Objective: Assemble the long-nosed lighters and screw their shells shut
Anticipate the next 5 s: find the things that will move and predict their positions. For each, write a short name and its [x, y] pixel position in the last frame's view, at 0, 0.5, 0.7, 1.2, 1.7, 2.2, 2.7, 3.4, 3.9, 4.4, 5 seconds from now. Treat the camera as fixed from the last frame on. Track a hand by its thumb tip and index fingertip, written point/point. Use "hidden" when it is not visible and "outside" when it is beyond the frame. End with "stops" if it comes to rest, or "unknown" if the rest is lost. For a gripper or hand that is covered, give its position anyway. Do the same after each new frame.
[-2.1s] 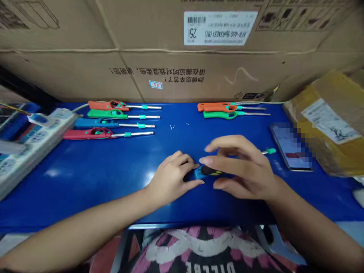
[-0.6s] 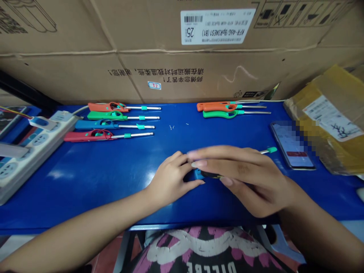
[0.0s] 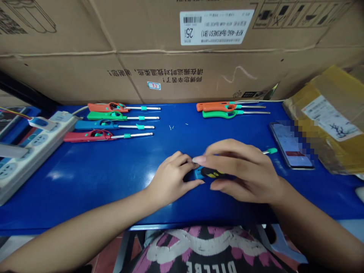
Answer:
blue long-nosed lighter: [198, 174] [198, 176] [198, 174] [198, 173] [198, 172] [197, 174] [199, 176] [219, 166] [217, 169] [214, 169] [214, 140]
black and yellow screwdriver: [210, 173] [219, 164] [209, 171] [217, 169] [215, 165] [208, 175] [207, 174] [213, 125] [182, 109] [176, 113] [178, 112]
left hand: [205, 181]/[198, 169] [205, 180]/[198, 170] [204, 179]/[198, 169] [202, 176]/[197, 172] [204, 178]/[198, 171] [203, 179]/[197, 167] [201, 177]/[196, 168] [194, 174]/[192, 162] [199, 178]/[198, 159] [191, 170]/[193, 162] [188, 153]/[190, 149]
right hand: [209, 186]/[197, 165] [220, 177]/[196, 169] [213, 180]/[198, 162] [220, 180]/[194, 175] [208, 180]/[199, 176] [206, 183]/[197, 171] [206, 179]/[192, 170] [220, 124]/[228, 121] [187, 115]/[181, 109] [187, 117]/[179, 114] [259, 109]/[255, 115]

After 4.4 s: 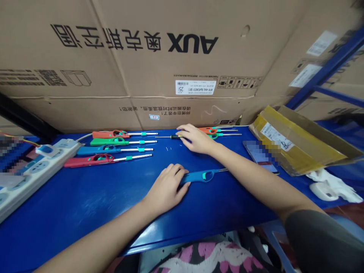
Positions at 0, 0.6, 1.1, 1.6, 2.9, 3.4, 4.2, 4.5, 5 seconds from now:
blue long-nosed lighter: [206, 176] [202, 155] [199, 153] [201, 154] [219, 122] [217, 126] [212, 128] stops
red lighter body shell: [91, 161] [91, 161] [91, 161] [91, 161] [91, 161] [91, 161] [97, 161] [102, 164] [167, 174]
left hand: [188, 182]/[190, 176] [185, 167]/[186, 165] [184, 165]/[186, 170] [188, 163]/[185, 178] [205, 126]/[204, 125] [204, 128]/[206, 125] [96, 165]/[105, 155] [111, 165]/[112, 161] [166, 178]/[175, 170]
right hand: [182, 139]/[175, 138] [230, 132]/[229, 136] [228, 127]/[222, 129] [222, 130]/[214, 132] [204, 148]/[201, 163] [193, 170]/[199, 181] [190, 174]/[195, 183] [190, 174]/[195, 184] [201, 171]/[193, 163]

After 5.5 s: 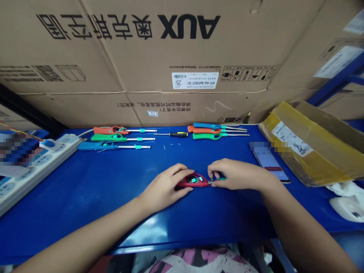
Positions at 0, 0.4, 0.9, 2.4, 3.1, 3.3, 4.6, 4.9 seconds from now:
red lighter body shell: [190, 182] [181, 180] [181, 184] [187, 187] [191, 186] [192, 185] [191, 184] [187, 176]
red lighter cover shell: hidden hidden [179, 177] [183, 163] [183, 160] [177, 155] stops
clear lighter fuel tank: hidden hidden hidden [176, 189] [178, 190] [180, 186] [181, 173] [177, 168]
metal lighter nozzle with green trigger: hidden hidden hidden [214, 186] [205, 176] [208, 172] [212, 166] [211, 164]
left hand: [190, 188]/[196, 173] [167, 189]/[180, 173] [169, 190]/[179, 178] [177, 194]/[181, 185] [182, 193]/[180, 188] [183, 186]/[182, 183] [182, 193]/[183, 183] [178, 183]/[180, 172]
right hand: [214, 184]/[214, 182] [204, 189]/[204, 177] [199, 185]/[203, 181] [203, 170]/[203, 171] [200, 171]/[201, 171] [203, 166]/[204, 165] [205, 162]/[206, 161] [207, 170]/[205, 165]

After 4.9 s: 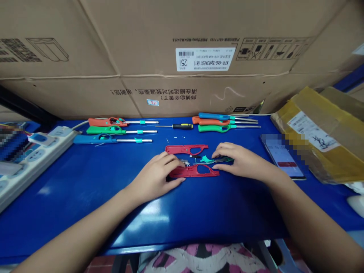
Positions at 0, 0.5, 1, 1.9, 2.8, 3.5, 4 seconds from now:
clear lighter fuel tank: [182, 163] [180, 161] [176, 160] [176, 160] hidden [182, 162] hidden
metal lighter nozzle with green trigger: [219, 159] [223, 159] [229, 158] [231, 158] [230, 158] [210, 160] [202, 167]
left hand: [185, 180]/[186, 168] [179, 167]/[179, 160] [223, 163]/[218, 160] [220, 161]/[219, 162] [217, 160]/[218, 145] [181, 167]/[184, 163] [193, 173]/[194, 162]
right hand: [215, 166]/[213, 160] [228, 163]/[227, 158] [227, 161]/[225, 159] [243, 163]/[244, 158] [241, 157]/[240, 153] [209, 161]/[210, 162] [203, 173]/[201, 172]

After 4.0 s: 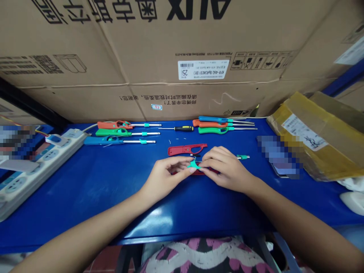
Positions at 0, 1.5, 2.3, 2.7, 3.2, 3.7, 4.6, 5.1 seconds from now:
metal lighter nozzle with green trigger: [201, 165] [200, 165] [220, 168] [222, 175] [201, 172] stops
left hand: [194, 169]/[194, 160] [189, 166]/[189, 160] [196, 174]/[197, 168] [195, 173]/[196, 167] [196, 176]/[199, 170] [194, 172]/[198, 169] [193, 169]/[195, 167] [192, 172]/[197, 174]
right hand: [202, 169]/[201, 168] [203, 169]/[203, 170] [222, 167]/[218, 165] [234, 176]/[236, 177] [197, 177]/[200, 172] [199, 181]/[202, 175] [199, 171]/[198, 172] [201, 174]/[200, 174]

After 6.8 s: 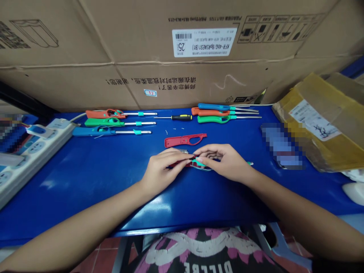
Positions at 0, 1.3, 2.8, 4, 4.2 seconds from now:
left hand: [189, 161]/[195, 158] [189, 169]/[195, 159] [189, 168]/[194, 160] [191, 167]/[197, 161] [190, 165]/[194, 161]
right hand: [196, 160]/[194, 157] [198, 158]/[196, 158] [207, 161]/[206, 167] [203, 169]/[204, 168] [202, 169]/[201, 166]

